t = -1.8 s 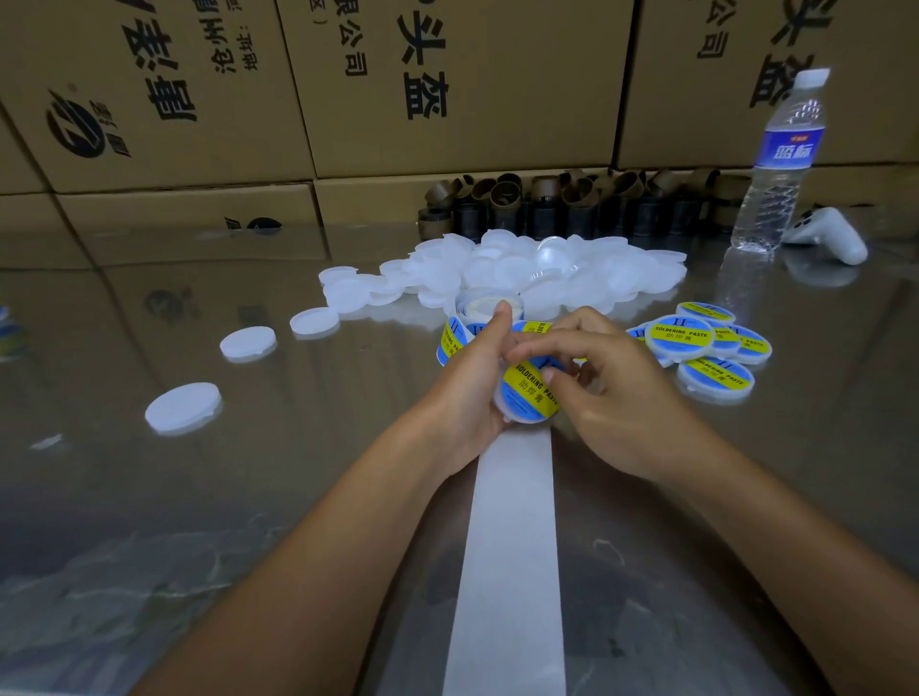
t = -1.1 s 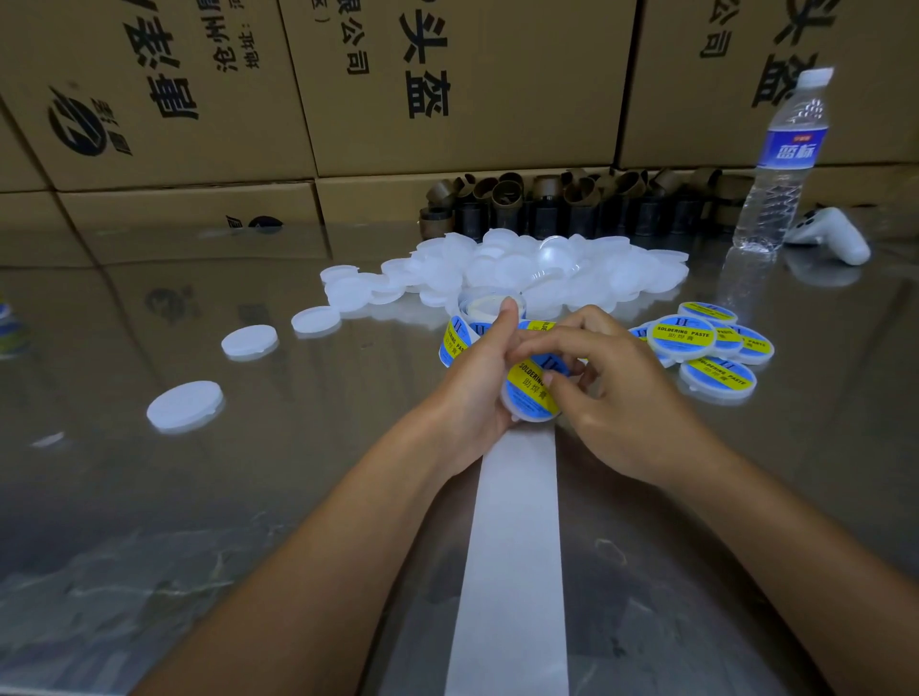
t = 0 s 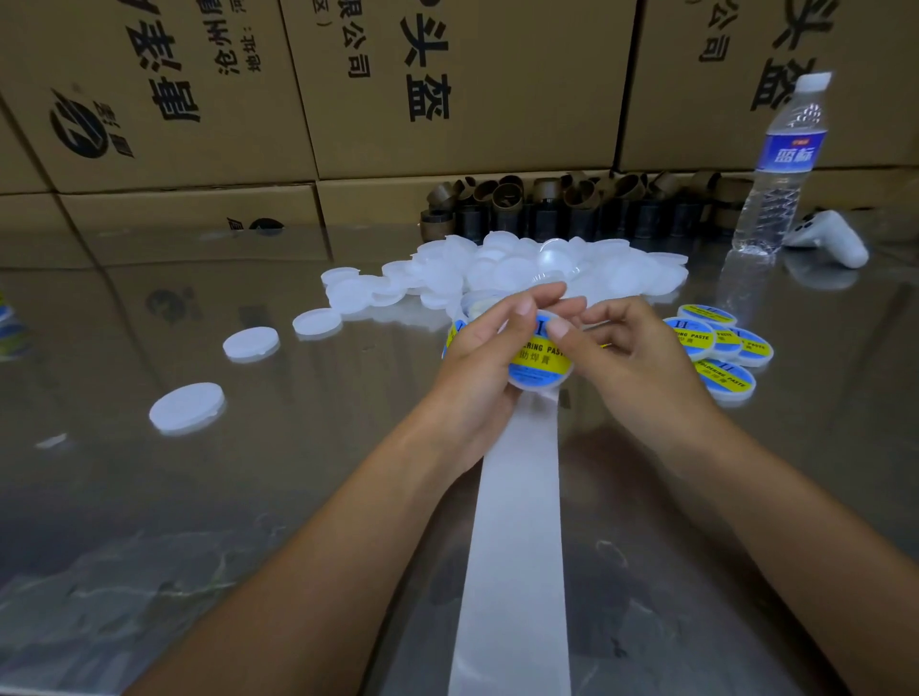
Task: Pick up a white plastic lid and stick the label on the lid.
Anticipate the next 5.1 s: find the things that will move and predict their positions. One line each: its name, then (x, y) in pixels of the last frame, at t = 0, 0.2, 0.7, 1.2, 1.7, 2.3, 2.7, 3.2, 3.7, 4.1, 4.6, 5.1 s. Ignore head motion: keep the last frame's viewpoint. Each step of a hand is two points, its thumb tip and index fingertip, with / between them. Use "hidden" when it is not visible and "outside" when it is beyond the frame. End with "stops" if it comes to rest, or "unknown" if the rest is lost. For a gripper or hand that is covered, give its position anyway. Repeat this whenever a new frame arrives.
white plastic lid: (537, 352) (539, 351) (543, 331) (550, 334) (544, 331) (605, 306) (667, 338) (640, 330) (609, 322) stops
white plastic lid: (187, 408) (187, 408) (187, 408) (187, 408) (187, 408) (187, 408) (187, 408) (187, 408) (187, 408) (187, 408) (195, 397) (227, 394)
round blue and yellow label: (537, 352) (539, 351) (543, 331) (550, 334) (544, 331) (605, 306) (667, 336) (640, 329) (609, 320) stops
round blue and yellow label: hidden hidden hidden hidden hidden (559, 365) (546, 363) (539, 370) (539, 370) (551, 364) stops
label roll with white backing strip: (520, 485) (520, 485) (520, 485) (520, 485) (520, 485) (542, 472) (534, 472) (520, 471) (517, 477) (528, 470) stops
left hand: (531, 304)/(565, 295) (537, 304)/(566, 291) (540, 329)/(561, 332) (568, 348)/(569, 337) (533, 318)/(547, 329) (542, 324)/(552, 325) (528, 326)/(542, 325) (523, 330)/(540, 324) (509, 332)/(524, 327) (426, 326)/(439, 326) (203, 390)/(199, 372) (252, 407)/(234, 355)
right hand: (548, 316)/(572, 312) (550, 316)/(557, 341) (561, 317)/(563, 331) (575, 313)/(576, 324) (544, 336)/(560, 308) (631, 296)/(617, 277) (679, 335)/(694, 314) (559, 349)/(576, 345) (550, 392)/(580, 367) (564, 387)/(590, 371) (564, 391)/(581, 376) (564, 390)/(581, 375)

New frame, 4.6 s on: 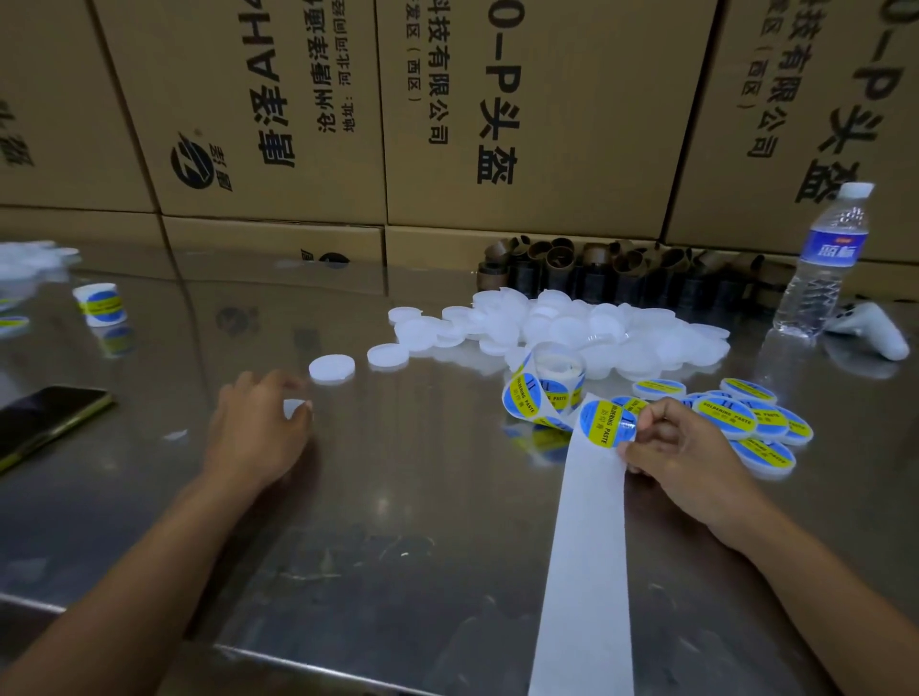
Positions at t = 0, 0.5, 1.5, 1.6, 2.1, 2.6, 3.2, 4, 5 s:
white plastic lid: (292, 412) (318, 413) (552, 367) (581, 374) (592, 405) (551, 384) (552, 414) (552, 428) (542, 414)
round blue and yellow label: (606, 423) (606, 423) (598, 415) (593, 414) (602, 410) (610, 407) (625, 397) (602, 417) (589, 429)
left hand: (298, 406)/(294, 390) (336, 427)/(324, 379) (553, 366)/(557, 336) (580, 372)/(590, 339) (599, 386)/(621, 377) (553, 362)/(570, 349) (565, 377)/(581, 380) (586, 384)/(605, 397) (571, 384)/(578, 386)
right hand: (615, 446)/(634, 435) (615, 445)/(634, 434) (613, 432)/(619, 424) (618, 405)/(610, 417) (600, 393)/(591, 414) (615, 400)/(619, 374) (645, 373)/(639, 365) (607, 402)/(613, 373) (605, 417)/(601, 409)

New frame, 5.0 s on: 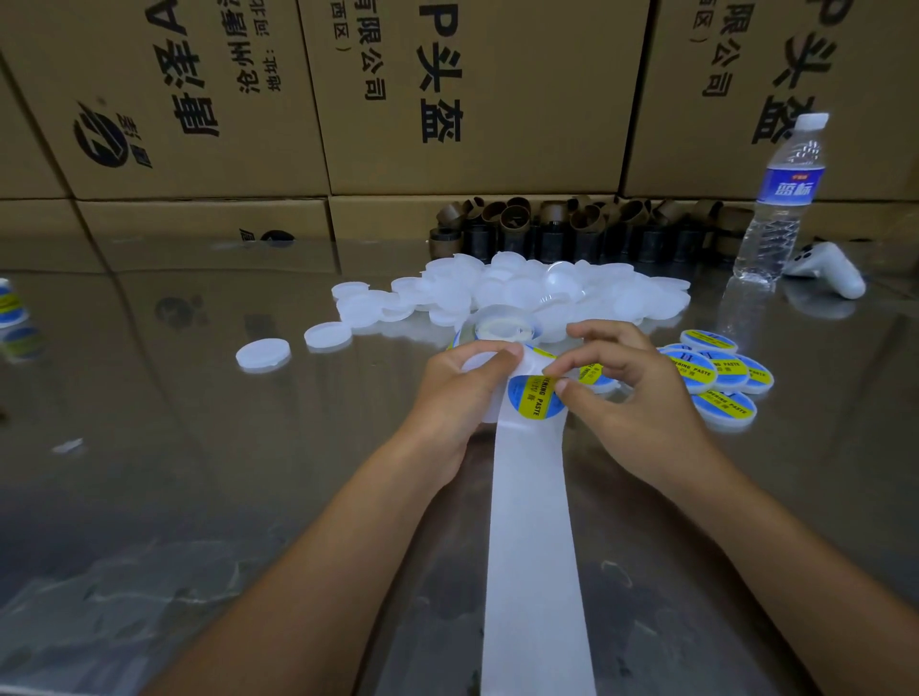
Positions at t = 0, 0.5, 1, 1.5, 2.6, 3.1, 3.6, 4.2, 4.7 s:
white plastic lid: (485, 385) (482, 383) (476, 380) (526, 385) (534, 404) (537, 406) (543, 407) (548, 407) (551, 406)
round blue and yellow label: (536, 396) (541, 358) (548, 315) (582, 298) (539, 407) (540, 408) (544, 407) stops
left hand: (517, 349)/(526, 350) (514, 350)/(519, 353) (509, 356)/(515, 354) (518, 313)/(558, 351) (504, 318)/(573, 371) (507, 317)/(576, 371) (511, 316)/(591, 363) (518, 322)/(593, 361) (552, 361)/(577, 376)
right hand: (555, 382)/(545, 373) (635, 337)/(641, 337) (601, 346)/(564, 307) (607, 338)/(592, 281) (536, 393)/(518, 381) (536, 392)/(517, 381) (540, 391)/(513, 373) (540, 377)/(519, 345) (550, 358)/(552, 333)

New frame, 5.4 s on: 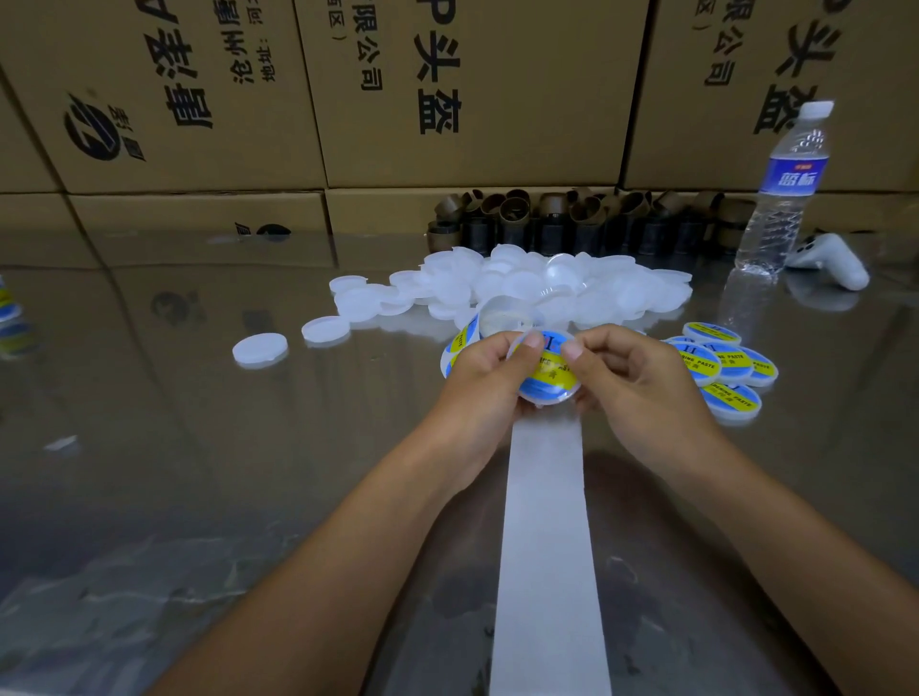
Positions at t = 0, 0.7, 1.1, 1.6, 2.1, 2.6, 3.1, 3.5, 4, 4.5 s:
white plastic lid: (546, 367) (557, 347) (548, 346) (705, 345) (649, 326) stops
white plastic lid: (326, 330) (326, 330) (326, 330) (326, 330) (326, 330) (326, 330) (326, 330) (329, 324) (383, 326) (464, 330)
round blue and yellow label: (546, 367) (557, 347) (548, 346) (705, 342) (649, 324) stops
round blue and yellow label: hidden hidden hidden (542, 395) (540, 396) (544, 387) (553, 365) (545, 370) (547, 370) (550, 379)
label roll with white backing strip: (546, 491) (546, 491) (546, 491) (542, 487) (540, 485) (546, 482) (560, 447) (552, 431) (556, 448) (580, 460)
left hand: (537, 334)/(562, 343) (557, 354)/(560, 346) (565, 367)/(558, 342) (542, 361)/(538, 347) (533, 357)/(537, 346) (519, 349)/(528, 342) (383, 316)/(395, 307) (348, 341)/(335, 329) (393, 304)/(389, 337) (437, 299)/(481, 287)
right hand: (558, 344)/(553, 360) (575, 329)/(572, 329) (563, 346)/(570, 328) (717, 334)/(727, 322) (582, 361)/(591, 357) (559, 396)/(563, 367) (569, 369)/(568, 340) (563, 377)/(559, 350) (565, 378)/(561, 351) (566, 394)/(548, 351)

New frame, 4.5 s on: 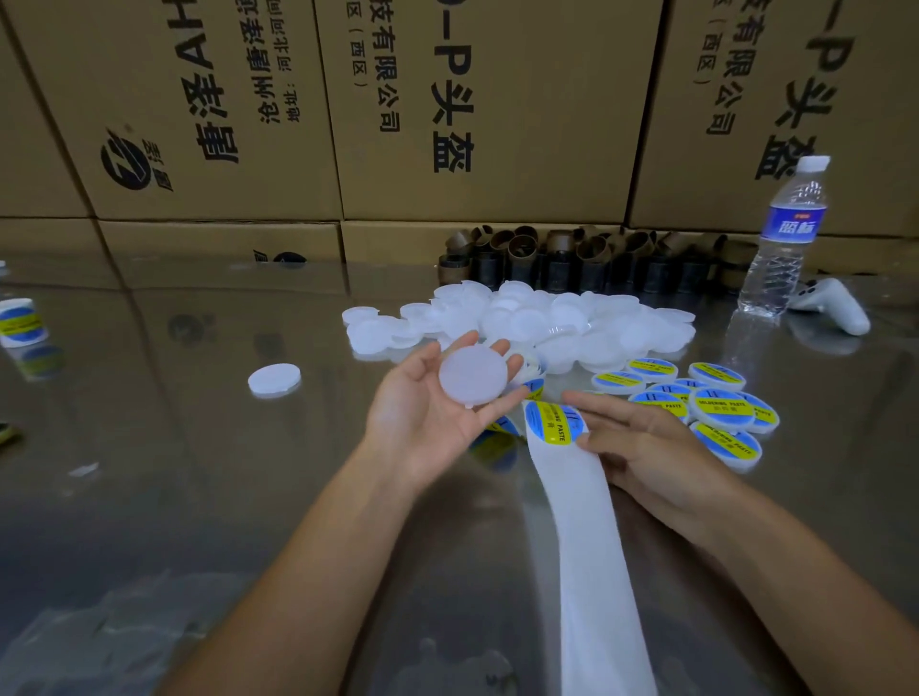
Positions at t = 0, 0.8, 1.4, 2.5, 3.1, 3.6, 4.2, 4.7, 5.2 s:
white plastic lid: (472, 375) (498, 434) (503, 448) (494, 443) (491, 435) (462, 419) (546, 456) (528, 440) (536, 448)
round blue and yellow label: (554, 423) (556, 421) (558, 425) (546, 437) (593, 350) (562, 361) (577, 357) (562, 390) (543, 448)
label roll with white backing strip: (582, 509) (561, 528) (563, 529) (548, 532) (555, 529) (551, 541) stops
left hand: (447, 343)/(489, 333) (529, 394)/(541, 401) (532, 399)/(550, 411) (522, 399)/(536, 407) (521, 392)/(528, 403) (492, 371)/(489, 386) (531, 370)/(580, 426) (497, 360)/(565, 395) (508, 364)/(578, 402)
right hand: (569, 438)/(552, 396) (568, 404)/(568, 388) (560, 421)/(559, 391) (570, 426)/(558, 424) (669, 341)/(617, 355) (640, 348)/(578, 344) (609, 361)/(586, 340) (572, 396)/(561, 357) (536, 433)/(523, 418)

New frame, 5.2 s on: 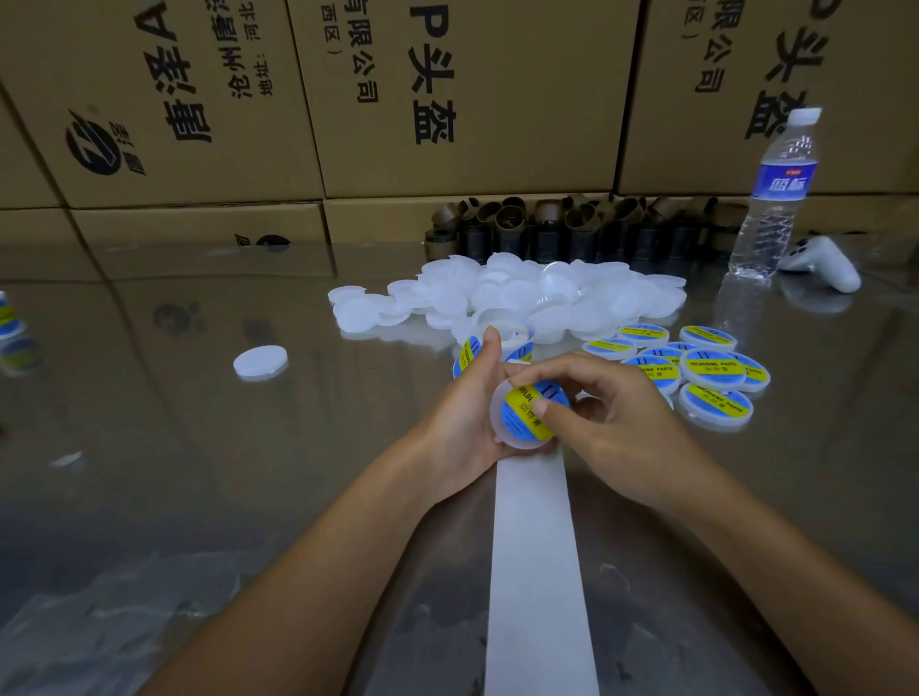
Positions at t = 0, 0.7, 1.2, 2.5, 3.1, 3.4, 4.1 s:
white plastic lid: (526, 413) (530, 415) (535, 417) (534, 419) (529, 387) (535, 383) (547, 366)
round blue and yellow label: (533, 412) (533, 417) (536, 418) (534, 419) (529, 387) (535, 383) (547, 366)
left hand: (495, 331)/(568, 366) (504, 331)/(570, 378) (507, 333)/(572, 377) (546, 433)/(574, 394) (525, 350)/(554, 349) (539, 366)/(549, 363) (539, 363)/(546, 363)
right hand: (525, 399)/(511, 382) (524, 414)/(506, 390) (528, 415)/(503, 392) (540, 389)/(516, 336) (541, 363)/(547, 383) (546, 363)/(538, 378) (565, 348)/(561, 344)

